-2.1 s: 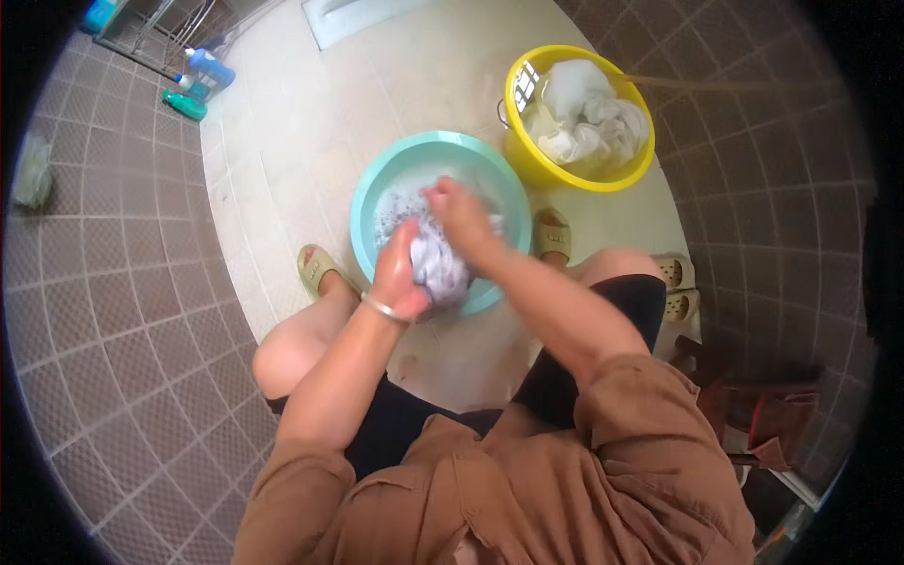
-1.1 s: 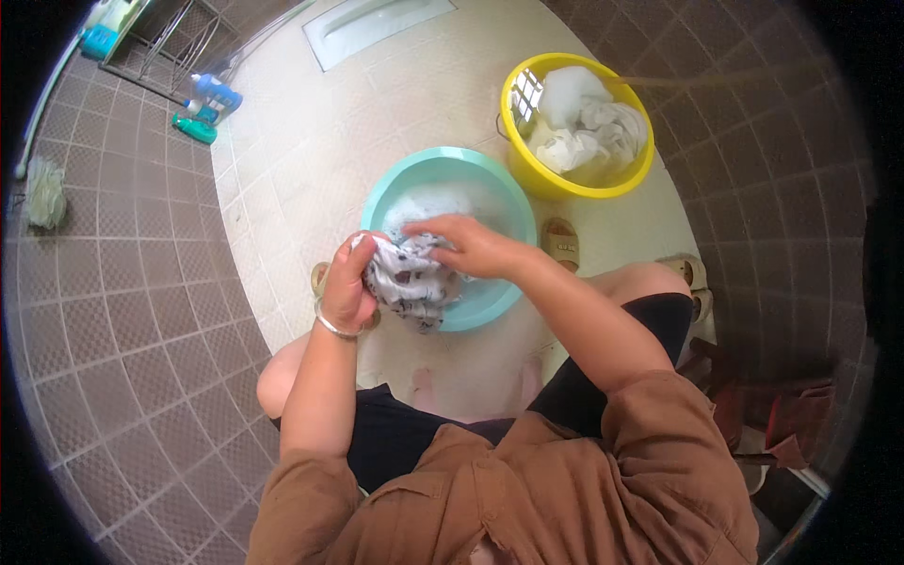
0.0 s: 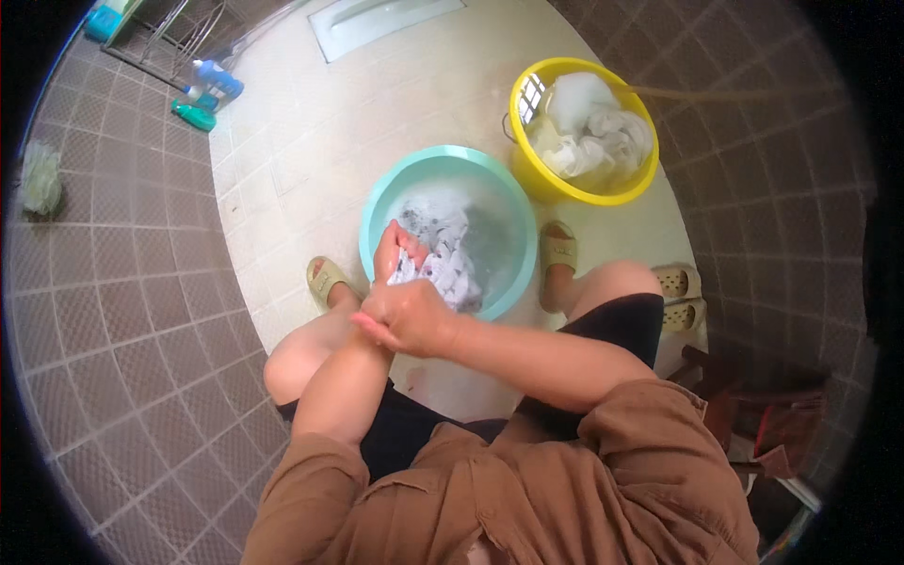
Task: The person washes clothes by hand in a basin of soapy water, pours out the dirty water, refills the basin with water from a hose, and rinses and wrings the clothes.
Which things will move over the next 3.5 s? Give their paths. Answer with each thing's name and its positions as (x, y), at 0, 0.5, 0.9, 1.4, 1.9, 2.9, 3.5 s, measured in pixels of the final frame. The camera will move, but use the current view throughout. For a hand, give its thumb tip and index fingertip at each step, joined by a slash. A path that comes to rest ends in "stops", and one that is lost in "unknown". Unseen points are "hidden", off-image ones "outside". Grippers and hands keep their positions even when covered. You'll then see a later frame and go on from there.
white garment with dark floral print: (441, 261) (439, 262) (446, 209) (463, 261) (466, 293) (436, 306) (447, 298)
left hand: (395, 234)/(403, 251) (403, 221)/(448, 229) (459, 248)/(460, 231) (390, 237)/(422, 205) (435, 266)/(450, 248) (346, 279)/(365, 291) (430, 310)/(388, 294)
right hand: (374, 301)/(379, 302) (375, 360)/(388, 348) (490, 214)/(477, 216) (474, 210)/(439, 209) (412, 289)/(425, 283) (416, 323)/(408, 297) (443, 253)/(429, 248)

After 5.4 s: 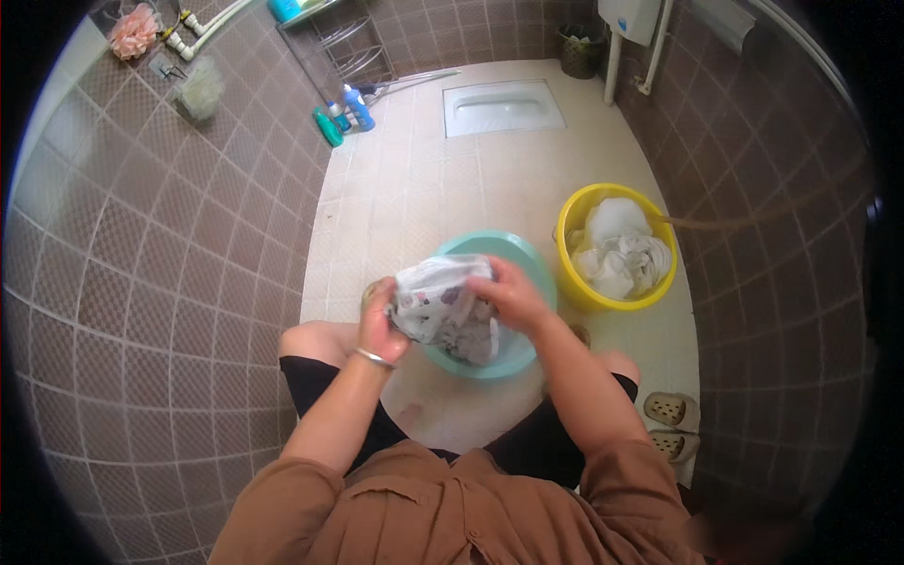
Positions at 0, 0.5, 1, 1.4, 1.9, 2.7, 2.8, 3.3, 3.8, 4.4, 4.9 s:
white garment with dark floral print: (445, 307) (461, 334) (468, 325) (430, 305) (484, 302) (449, 316) (439, 310) (458, 315) (493, 311) (433, 306) (477, 315)
left hand: (387, 280)/(406, 282) (441, 287)/(460, 288) (447, 322)/(442, 317) (355, 268)/(363, 269) (443, 294)/(462, 290) (413, 318)/(407, 308) (387, 304)/(391, 290) (403, 295)/(424, 298) (449, 323)/(434, 326) (365, 295)/(374, 289) (416, 294)/(437, 298)
right hand: (465, 283)/(460, 278) (438, 299)/(441, 307) (453, 273)/(460, 284) (471, 315)/(477, 294) (425, 307)/(427, 296) (466, 322)/(473, 306) (474, 316)/(476, 296) (403, 333)/(401, 306) (430, 314)/(440, 315) (475, 308)/(474, 286) (402, 337)/(407, 325)

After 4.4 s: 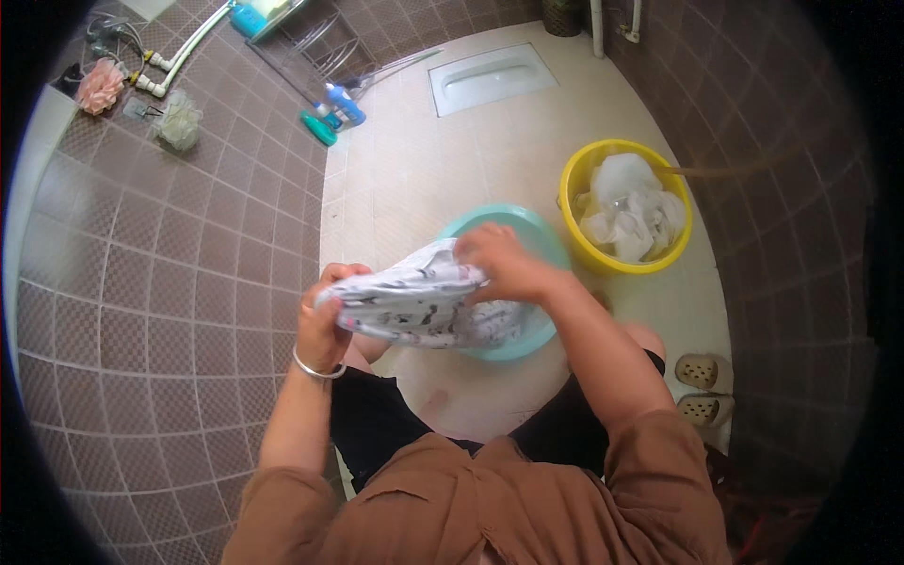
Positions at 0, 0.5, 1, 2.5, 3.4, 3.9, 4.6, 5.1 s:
white garment with dark floral print: (424, 301) (477, 301) (479, 311) (471, 282) (488, 288) (500, 292) (484, 295) (490, 285)
left hand: (346, 304)/(356, 295) (410, 288)/(432, 289) (442, 273)/(457, 281) (487, 275)/(506, 276) (475, 276)/(490, 280) (483, 276)/(495, 279) (482, 276)/(494, 278) (487, 284)/(504, 291)
right hand: (473, 295)/(468, 272) (401, 335)/(405, 322) (458, 247)/(463, 250) (471, 295)/(480, 291) (484, 299)/(485, 289) (518, 274)/(527, 274) (490, 302)/(493, 295) (512, 270)/(517, 274)

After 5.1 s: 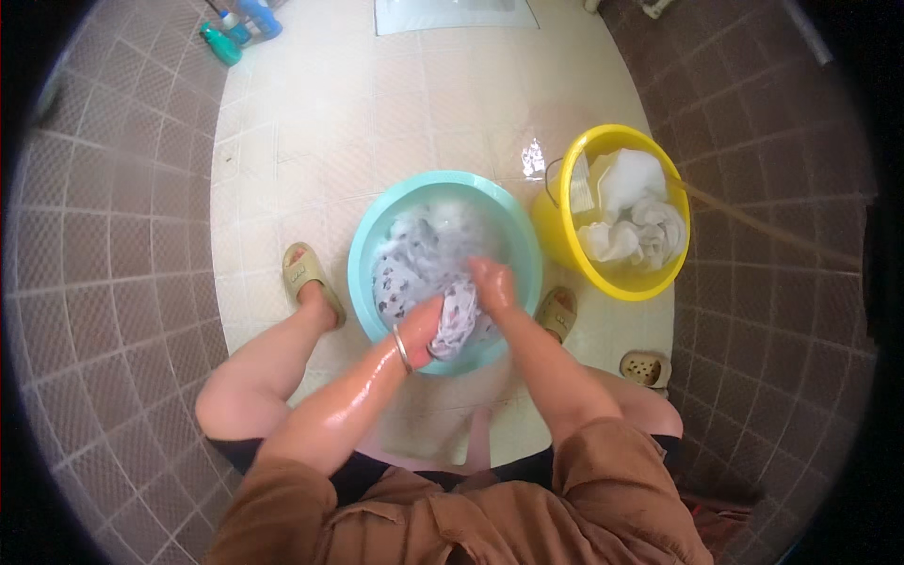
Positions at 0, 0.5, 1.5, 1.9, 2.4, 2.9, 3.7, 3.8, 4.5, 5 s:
white garment with dark floral print: (441, 282) (458, 299) (437, 305) (445, 292) (430, 296) (452, 305) (448, 271) (440, 269) (439, 310) (444, 309)
left hand: (443, 290)/(461, 295) (453, 362)/(458, 328) (409, 265)/(440, 267) (410, 278)/(428, 264) (442, 270)/(474, 273) (423, 330)/(415, 312) (340, 211)/(390, 209) (410, 240)/(443, 239) (424, 296)/(430, 258) (447, 313)/(446, 286)
right hand: (469, 264)/(471, 265) (518, 271)/(487, 262) (474, 337)/(470, 316) (504, 280)/(485, 268) (416, 279)/(423, 288) (498, 263)/(484, 270) (524, 286)/(510, 248) (404, 334)/(411, 310) (470, 272)/(475, 268) (447, 336)/(452, 259)

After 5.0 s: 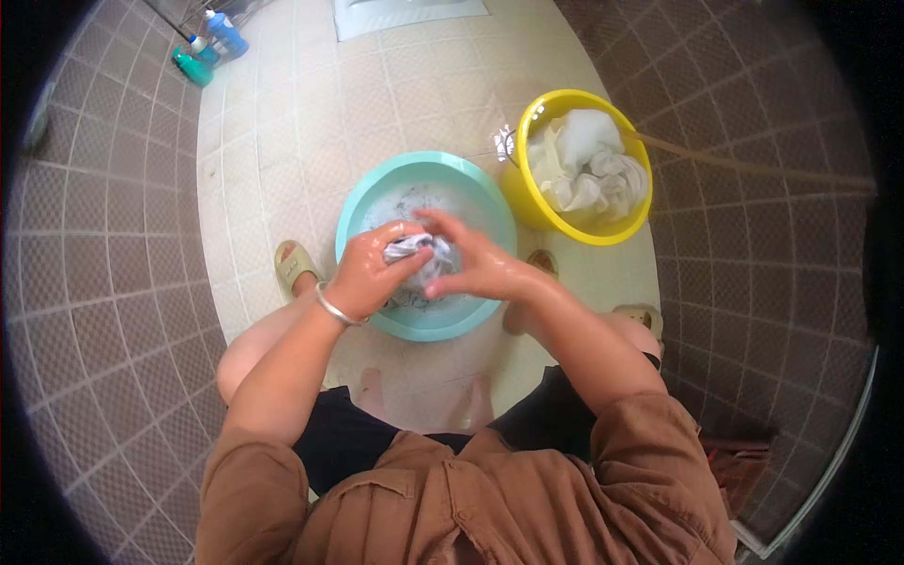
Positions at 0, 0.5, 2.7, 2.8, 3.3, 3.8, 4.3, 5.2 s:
white garment with dark floral print: (424, 261) (383, 275) (680, 172) (462, 210) (417, 269) (411, 240) (463, 304) (615, 296)
left hand: (426, 262)/(423, 240) (300, 226)/(311, 228) (303, 179)/(312, 166) (282, 194)/(293, 178) (271, 227)/(283, 217) (378, 247)/(406, 257) (466, 264)/(469, 273) (453, 266)/(463, 271)
right hand: (430, 284)/(426, 219) (460, 314)/(454, 292) unknown

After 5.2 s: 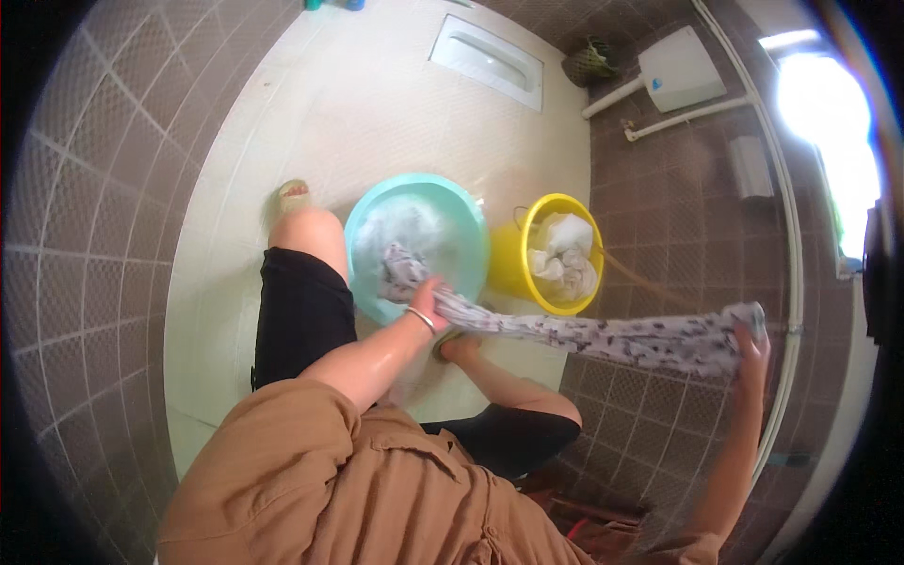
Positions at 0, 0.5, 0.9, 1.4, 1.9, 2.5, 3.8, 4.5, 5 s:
white garment with dark floral print: (565, 333) (447, 263) (477, 270) (469, 278) (417, 271) (478, 284) (463, 300) (453, 314) (445, 325)
left hand: (436, 275)/(442, 283) (482, 282)/(491, 283) (517, 271)/(526, 277) (426, 252)/(444, 263) (428, 263)/(459, 279) (475, 288)/(502, 290) (464, 279)/(483, 286) (482, 304)/(480, 301) (475, 293)/(440, 272)
right hand: (740, 325)/(739, 315) (510, 250)/(513, 240) (504, 304)/(496, 297) (509, 268)/(498, 262) (456, 325)/(456, 302) (486, 307)/(464, 297) (510, 232)/(479, 227) (436, 250)/(445, 246) (442, 247)/(456, 235)

